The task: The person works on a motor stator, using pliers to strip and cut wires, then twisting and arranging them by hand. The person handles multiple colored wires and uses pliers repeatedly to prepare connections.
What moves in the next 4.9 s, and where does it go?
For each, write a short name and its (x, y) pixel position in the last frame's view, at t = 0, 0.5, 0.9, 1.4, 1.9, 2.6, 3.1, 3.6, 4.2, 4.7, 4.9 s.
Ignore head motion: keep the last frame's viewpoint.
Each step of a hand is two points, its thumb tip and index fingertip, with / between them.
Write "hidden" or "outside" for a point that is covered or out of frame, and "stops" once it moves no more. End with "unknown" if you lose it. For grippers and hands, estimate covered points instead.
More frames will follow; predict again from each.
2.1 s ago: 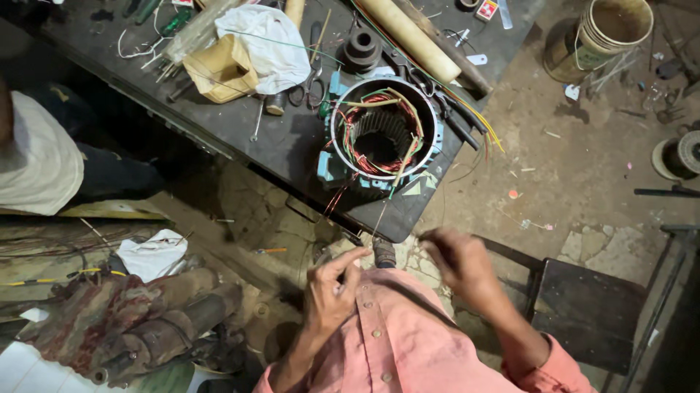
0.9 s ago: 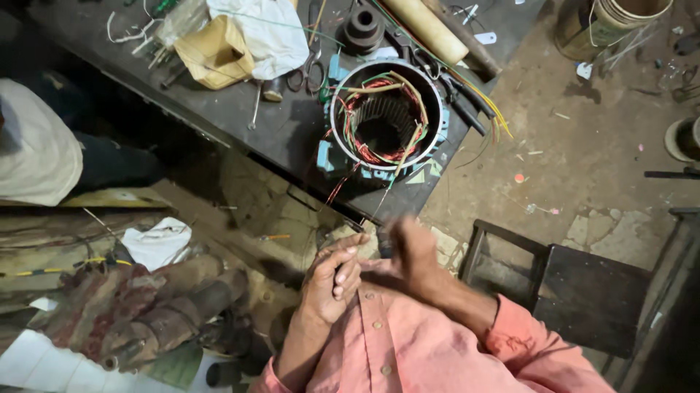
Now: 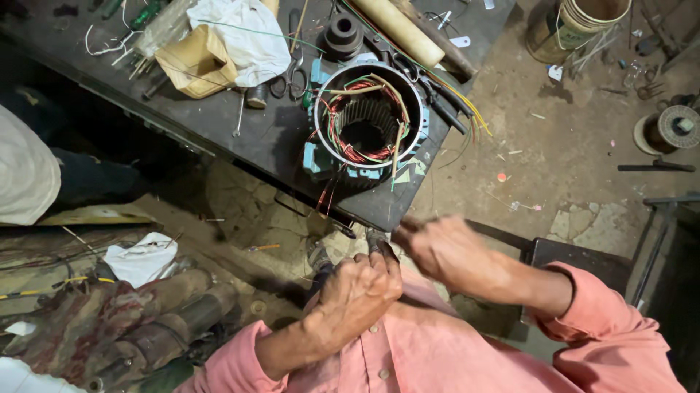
thin metal scraping blade: (392, 227) (395, 229) (385, 235) (373, 231) (374, 226) (381, 196) (401, 194) (370, 226) (368, 201) (373, 193) (375, 220)
sleeved copper lead wire: (390, 207) (385, 206) (380, 209) (378, 206) (374, 206) (372, 205) (366, 204) (362, 203) (357, 209) (361, 205) (363, 204)
left hand: (378, 280)/(375, 266) (372, 272)/(372, 241) (363, 265)/(366, 240) (353, 254)/(368, 245) (351, 256)/(364, 249) (346, 257)/(361, 247) (335, 253)/(341, 228) (342, 254)/(350, 247) (340, 254)/(352, 244) (340, 260)/(342, 236) (342, 260)/(344, 238)
right hand: (413, 235)/(406, 224) (406, 237)/(401, 228) (405, 241)/(396, 227) (397, 239)/(394, 228) (374, 250)/(390, 229) (387, 240)/(389, 230) (411, 208)/(412, 201) (388, 240)/(388, 221) (363, 234)/(368, 208) (359, 268)/(380, 224) (368, 247)/(378, 220)

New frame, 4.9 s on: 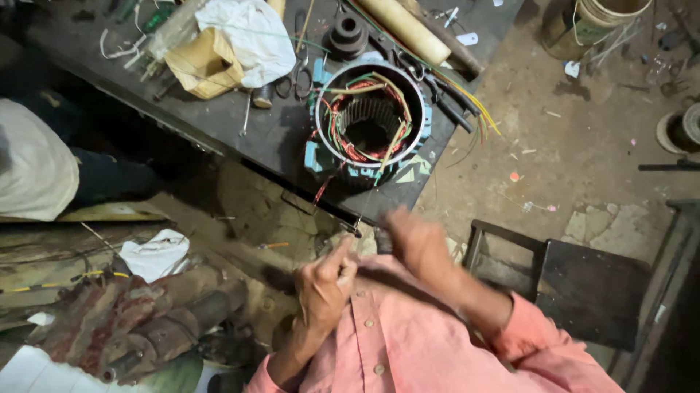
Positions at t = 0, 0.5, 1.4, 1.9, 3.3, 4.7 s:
thin metal scraping blade: (380, 219) (369, 221) (431, 184) (376, 229) (374, 226) (398, 207)
sleeved copper lead wire: (367, 203) (367, 203) (371, 201) (381, 205) (372, 200) (382, 205)
left hand: (346, 259)/(348, 237) (344, 255)/(355, 248) (341, 256)/(349, 237) (354, 268)/(362, 239) (349, 260)/(354, 240) (359, 263)/(366, 233)
right hand: (372, 246)/(382, 219) (358, 251)/(368, 221) (443, 208)/(440, 192) (396, 251)/(389, 226) (370, 261)/(383, 228) (409, 232)/(398, 211)

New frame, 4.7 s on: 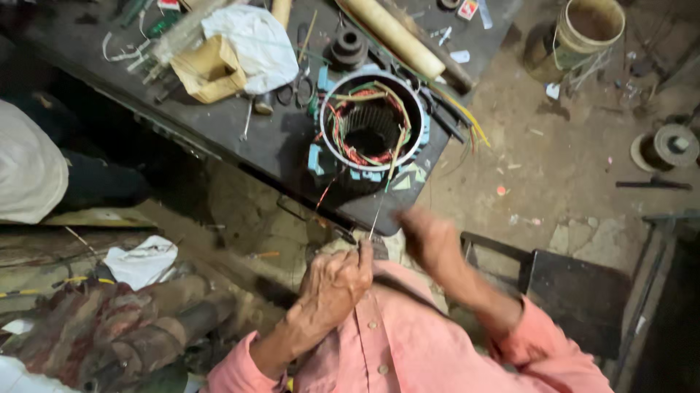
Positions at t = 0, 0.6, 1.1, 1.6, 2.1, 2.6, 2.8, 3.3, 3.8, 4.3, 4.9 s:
thin metal scraping blade: (394, 214) (384, 203) (381, 234) (375, 239) (430, 209) (434, 210) (387, 232) (380, 235) (390, 211) (386, 200) (381, 211)
left hand: (355, 268)/(363, 238) (351, 268)/(359, 241) (353, 267)/(361, 238) (360, 264)/(362, 245) (377, 252)/(383, 254) (364, 259)/(368, 236) (368, 269)/(371, 249) (359, 267)/(362, 246) (358, 262)/(363, 247) (358, 259)/(367, 254) (346, 255)/(347, 252)
right hand: (404, 238)/(394, 218) (406, 237)/(396, 221) (397, 249)/(383, 232) (393, 249)/(388, 235) (442, 224)/(441, 216) (448, 221)/(443, 206) (410, 235)/(399, 220) (397, 250)/(392, 228) (405, 242)/(395, 220) (377, 263)/(393, 228) (385, 240)/(384, 221)

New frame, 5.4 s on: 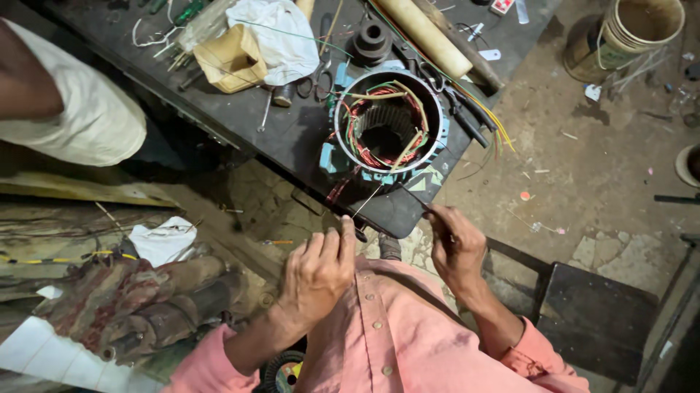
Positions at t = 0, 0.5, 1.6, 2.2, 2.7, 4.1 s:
thin metal scraping blade: (419, 201) (377, 208) (353, 229) (384, 213) (377, 234) (384, 225)
sleeved copper lead wire: (367, 200) (369, 214) (365, 207) (365, 211) (369, 206) (377, 207)
left hand: (339, 251)/(343, 217) (349, 253)/(361, 248) (342, 248)/(355, 241) (343, 250)/(356, 243) (343, 246)/(355, 239) (347, 253)/(362, 244)
right hand: (431, 216)/(431, 206) (375, 231)/(379, 222) (356, 259)/(368, 222) (355, 270)/(379, 236) (396, 252)/(382, 238) (392, 234)/(387, 223)

